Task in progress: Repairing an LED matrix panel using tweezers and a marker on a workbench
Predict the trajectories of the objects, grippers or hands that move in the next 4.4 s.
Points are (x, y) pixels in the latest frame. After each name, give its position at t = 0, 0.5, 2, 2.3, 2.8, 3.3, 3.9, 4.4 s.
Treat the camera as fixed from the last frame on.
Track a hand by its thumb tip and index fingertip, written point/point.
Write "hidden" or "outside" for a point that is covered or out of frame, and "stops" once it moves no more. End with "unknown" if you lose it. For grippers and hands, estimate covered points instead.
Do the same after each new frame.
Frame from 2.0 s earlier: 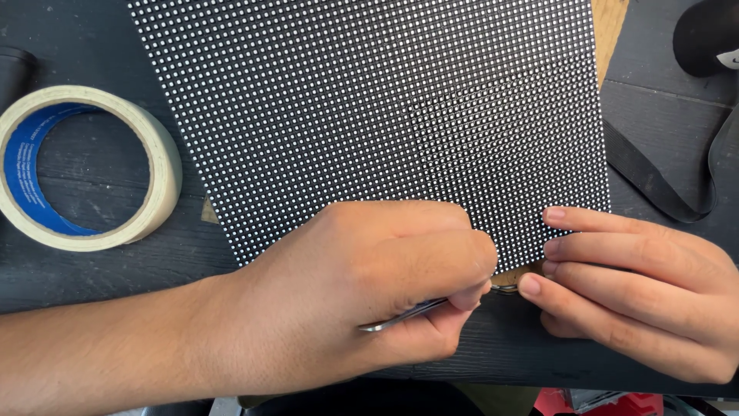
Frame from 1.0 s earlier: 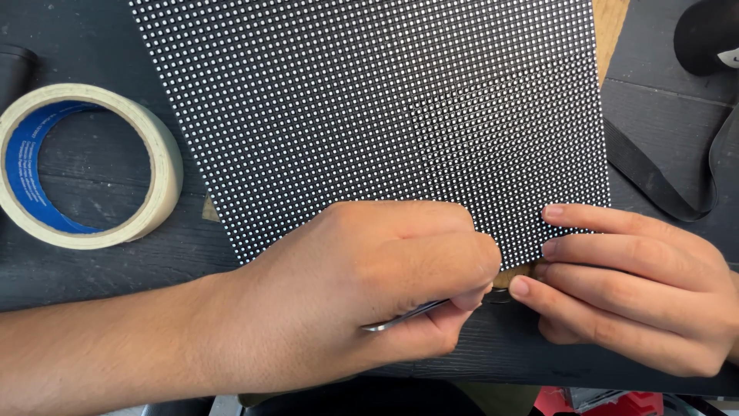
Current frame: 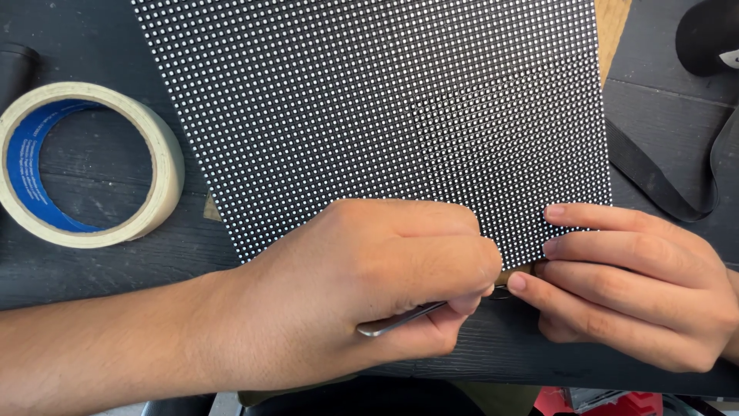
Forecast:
metal tweezers: (423, 310) (423, 312) (422, 305) (423, 307) (422, 313) (395, 340) (392, 358) (388, 368)
left hand: (473, 307)/(447, 319) (469, 306)/(436, 317) (465, 302)/(437, 319) (468, 306)/(439, 320) (470, 307)/(440, 322) (479, 311)/(438, 323) (480, 326)/(455, 328) (475, 322)/(455, 334)

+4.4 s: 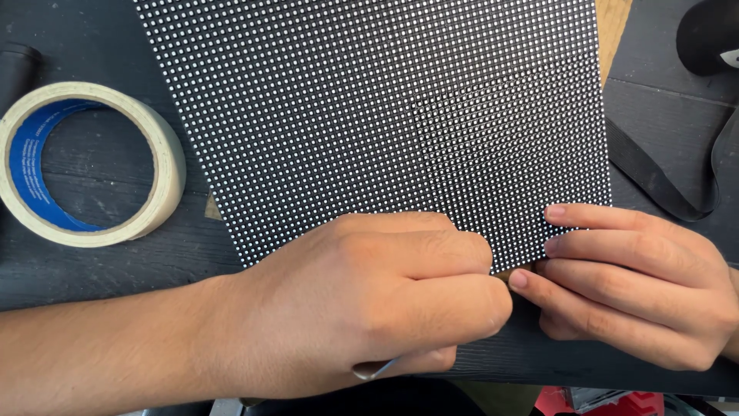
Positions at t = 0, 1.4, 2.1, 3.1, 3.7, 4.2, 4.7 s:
metal tweezers: (386, 365) (397, 336) (401, 330) (414, 320) (414, 323) (415, 323) (420, 321)
left hand: (472, 320)/(452, 332) (473, 317)/(438, 319) (463, 317)/(434, 326) (468, 315)/(436, 321) (467, 314)/(441, 319) stops

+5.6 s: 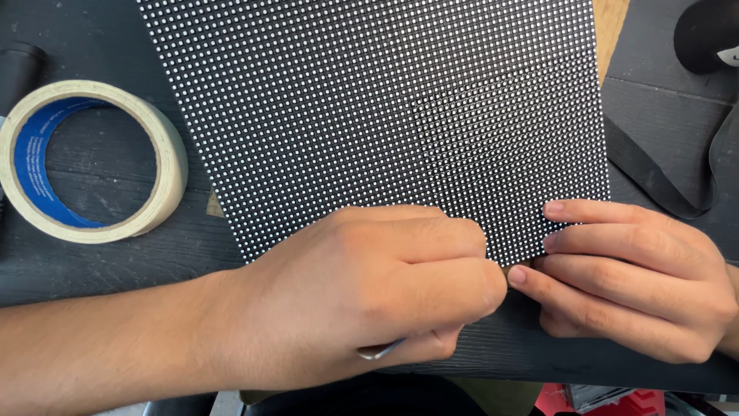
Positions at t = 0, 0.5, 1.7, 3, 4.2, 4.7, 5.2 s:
metal tweezers: (390, 346) (386, 344) (386, 344) (392, 334) (390, 335) (403, 318) (404, 317)
left hand: (477, 319)/(449, 315) (474, 322)/(445, 318) (476, 317)/(444, 317) (467, 313)/(436, 318) (466, 308)/(438, 317) (463, 308)/(434, 316) (457, 308)/(437, 313)

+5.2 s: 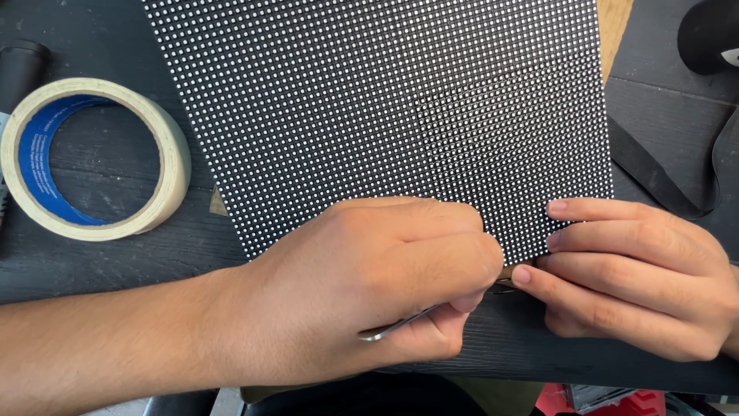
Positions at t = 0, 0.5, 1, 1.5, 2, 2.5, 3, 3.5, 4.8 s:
metal tweezers: (413, 317) (394, 331) stops
right hand: (547, 314)/(523, 266) (551, 306)/(524, 267) (553, 304)/(526, 270) (556, 299)/(524, 264) (550, 302)/(527, 265) stops

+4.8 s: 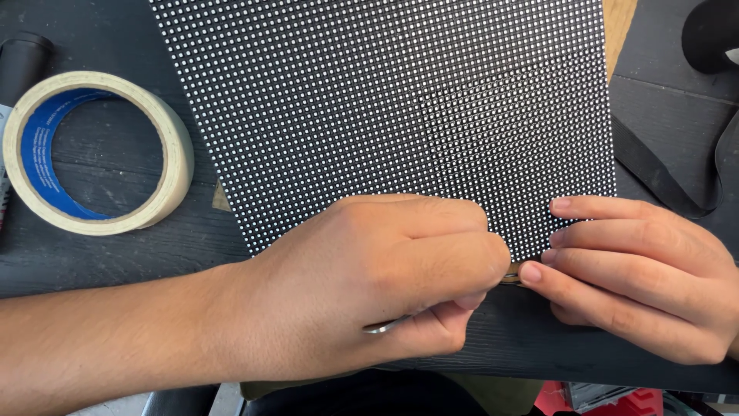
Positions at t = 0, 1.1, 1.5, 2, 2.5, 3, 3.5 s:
metal tweezers: (395, 322) (412, 311) (413, 311) (399, 329) (401, 324) (441, 257) (418, 241)
left hand: (470, 298)/(444, 309) (466, 291)/(449, 304) (474, 295)/(448, 305) (479, 309)/(454, 309) (474, 305)/(452, 307) (509, 257)/(475, 259) (503, 223)/(481, 208)
right hand: (555, 302)/(531, 266) (555, 308)/(534, 261) (570, 315)/(543, 280) (556, 321)/(530, 278) (556, 315)/(533, 276) (546, 310)/(525, 274) (548, 287)/(534, 280)

